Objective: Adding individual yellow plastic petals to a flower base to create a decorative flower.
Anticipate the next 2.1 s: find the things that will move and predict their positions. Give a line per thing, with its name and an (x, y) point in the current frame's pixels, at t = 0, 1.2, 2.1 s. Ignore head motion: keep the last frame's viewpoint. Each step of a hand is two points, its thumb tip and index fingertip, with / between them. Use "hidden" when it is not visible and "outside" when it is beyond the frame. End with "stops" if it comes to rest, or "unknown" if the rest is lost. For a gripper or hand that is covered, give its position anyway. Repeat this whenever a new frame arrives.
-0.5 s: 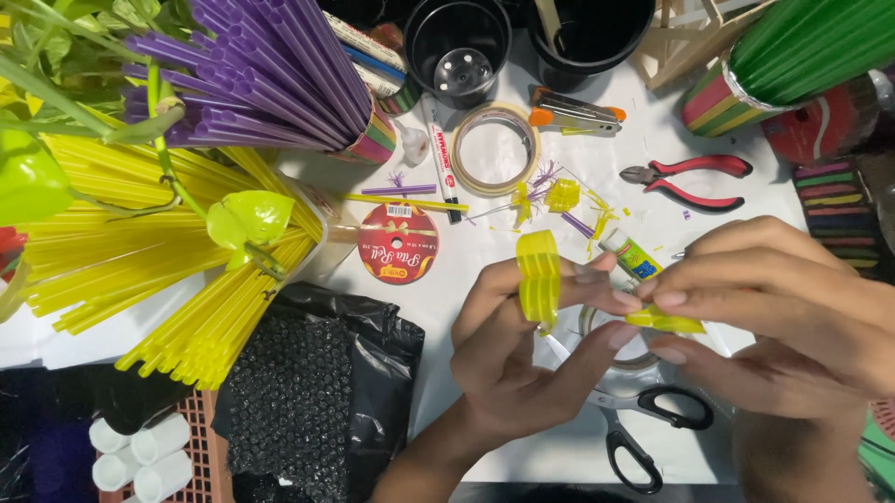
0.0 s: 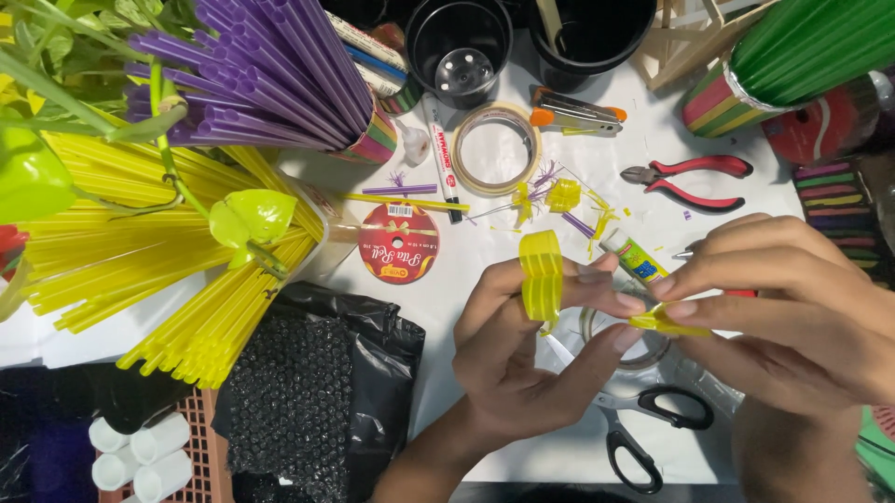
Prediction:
yellow plastic flower base with purple stamen: (666, 323) (638, 309) (654, 302)
yellow ribbed plastic petal: (541, 277) (539, 272) (535, 242)
left hand: (634, 322)/(601, 302) (618, 310)/(593, 282) (610, 302)/(606, 286)
right hand: (659, 323)/(675, 309) (657, 312)/(674, 301) (646, 314)/(656, 281)

